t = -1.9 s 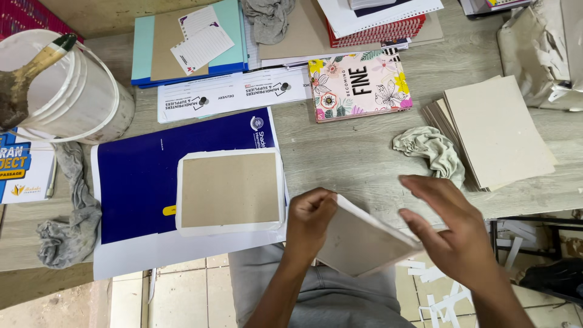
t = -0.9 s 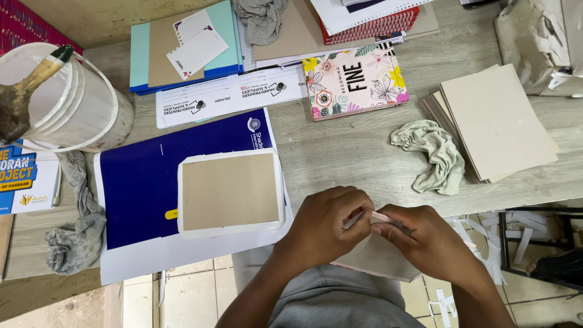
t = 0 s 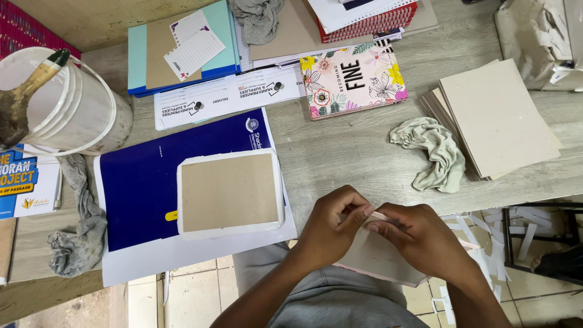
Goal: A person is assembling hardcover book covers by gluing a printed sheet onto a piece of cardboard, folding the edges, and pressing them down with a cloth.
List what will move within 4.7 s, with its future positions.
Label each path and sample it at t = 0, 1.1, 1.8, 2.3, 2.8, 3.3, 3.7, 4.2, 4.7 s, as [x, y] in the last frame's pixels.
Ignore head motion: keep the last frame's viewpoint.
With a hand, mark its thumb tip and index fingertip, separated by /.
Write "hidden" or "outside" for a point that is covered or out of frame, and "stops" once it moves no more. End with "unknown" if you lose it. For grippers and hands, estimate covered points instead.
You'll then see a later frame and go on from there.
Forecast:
pink-edged cardboard cover: [381, 252] [366, 236] [356, 197] [352, 202] [354, 211] stops
pale green cloth: [433, 150] [433, 150] [433, 150] [433, 150] [393, 123] [381, 123] [377, 122] [390, 129] [441, 155]
left hand: [372, 211]/[369, 222] [329, 205]/[322, 224] [361, 172]/[339, 149] [368, 176]/[372, 156] [370, 188]/[369, 177] [353, 192]/[357, 189] [349, 185]/[357, 183] [346, 186]/[354, 184] [336, 182]/[344, 166]
right hand: [371, 229]/[378, 240] [409, 195]/[412, 216] [374, 172]/[381, 152] [370, 182]/[377, 164] [372, 155]/[368, 144] [362, 171]/[354, 171] [376, 182]/[367, 179] [391, 193]/[383, 186] [440, 225]/[431, 217]

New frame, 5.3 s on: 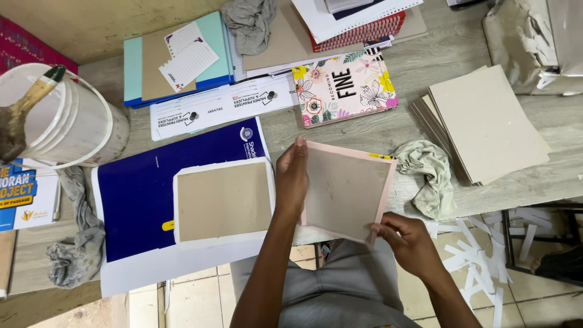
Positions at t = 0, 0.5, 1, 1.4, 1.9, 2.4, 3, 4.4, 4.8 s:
pink-edged cardboard cover: [346, 192] [357, 176] [355, 181] [311, 180] [341, 214] [357, 202] [353, 203] [360, 206] [392, 217]
left hand: [302, 143]/[300, 169] [315, 179]/[336, 171] [312, 188]/[332, 177] [233, 192]/[242, 175] [275, 209]/[295, 201] [301, 202]/[312, 193] [295, 194]/[308, 190] [283, 202]/[294, 200] [323, 236]/[335, 240]
right hand: [375, 230]/[374, 244] [421, 161]/[385, 168] [404, 179]/[383, 174] [392, 190]/[370, 202] [407, 189]/[390, 194] [414, 193]/[406, 190] [412, 174]/[403, 187] [350, 239]/[350, 257] [457, 200]/[436, 208]

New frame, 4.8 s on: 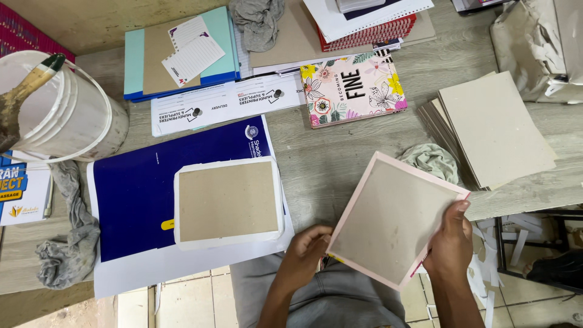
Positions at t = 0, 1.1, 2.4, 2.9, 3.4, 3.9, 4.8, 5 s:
pink-edged cardboard cover: [397, 220] [371, 134] [352, 143] [350, 139] [357, 145] [354, 83] stops
stack of floral book covers: [353, 88] [353, 88] [353, 124] [351, 128] [357, 136] [354, 88] stops
left hand: [327, 237]/[339, 242] [289, 175]/[327, 180] [314, 156]/[295, 110] [309, 149]/[300, 124] [314, 155]/[299, 129] [320, 77]/[297, 59] [179, 200]/[164, 197] [190, 212]/[176, 202]
right hand: [465, 204]/[441, 211] [449, 132]/[425, 120] [378, 156]/[411, 104] [383, 144]/[400, 117] [387, 151]/[406, 128] [383, 74]/[401, 50] [341, 139]/[337, 143] [307, 182]/[301, 182]

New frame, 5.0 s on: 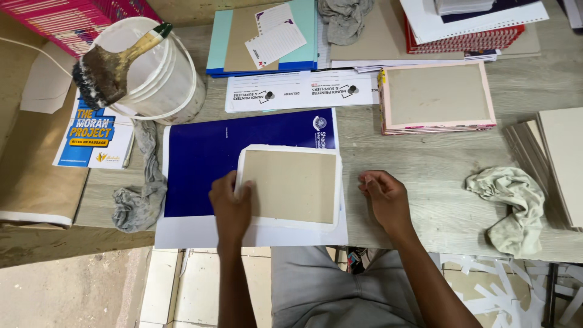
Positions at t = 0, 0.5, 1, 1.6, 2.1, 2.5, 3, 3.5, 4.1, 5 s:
wide wooden glue brush: [118, 64] [118, 64] [115, 47] [375, 181] [379, 180] [382, 174] [375, 145] [403, 228] [285, 115] [239, 121]
left hand: [252, 189]/[239, 177] [307, 199]/[287, 184] [309, 193]/[284, 184] [312, 198]/[292, 168] [303, 196]/[304, 172] [304, 195]/[305, 171] [305, 197]/[306, 172] [307, 201]/[308, 170] [306, 197]/[309, 176] [313, 202]/[308, 180]
right hand: [369, 183]/[362, 182] [198, 85]/[188, 73] [150, 55]/[136, 34] [372, 200]/[381, 194] [359, 190]/[377, 174] [373, 182]/[379, 165] [366, 152]/[372, 136] [396, 234]/[401, 218] [290, 132]/[291, 122] [239, 128]/[238, 120]

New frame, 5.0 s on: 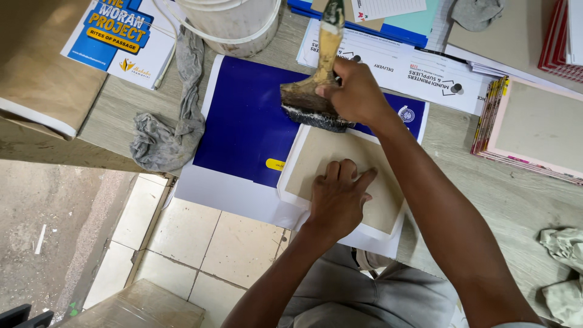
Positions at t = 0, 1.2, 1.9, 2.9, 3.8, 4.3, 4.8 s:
wide wooden glue brush: [321, 84] [288, 169] [304, 136] [366, 257] [306, 240] [289, 230] [379, 265]
left hand: [368, 203]/[373, 178] [365, 201]/[370, 195] [365, 202]/[373, 181] [365, 157]/[345, 174] [347, 161]/[348, 167] [343, 157]/[347, 170] [344, 156]/[347, 169]
right hand: [318, 92]/[317, 81] [289, 174]/[282, 175] [309, 145]/[299, 145] [385, 310]/[368, 246] [313, 256]/[297, 233] [304, 248]/[283, 226] [375, 284]/[367, 258]

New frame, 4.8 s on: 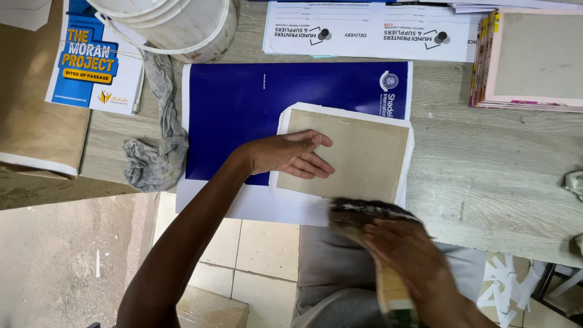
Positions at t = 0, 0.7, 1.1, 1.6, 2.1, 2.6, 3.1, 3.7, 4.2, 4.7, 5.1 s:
wide wooden glue brush: [383, 246] [468, 221] [452, 195] [382, 232] outside outside outside outside outside stops
left hand: [322, 144]/[333, 154] [324, 146]/[330, 155] [324, 146]/[329, 151] [367, 214]/[365, 173] outside outside outside outside outside outside outside
right hand: [382, 266]/[369, 242] [464, 241]/[456, 231] [444, 212]/[455, 203] [384, 251]/[379, 231] [408, 217]/[400, 199] [443, 245]/[437, 237] stops

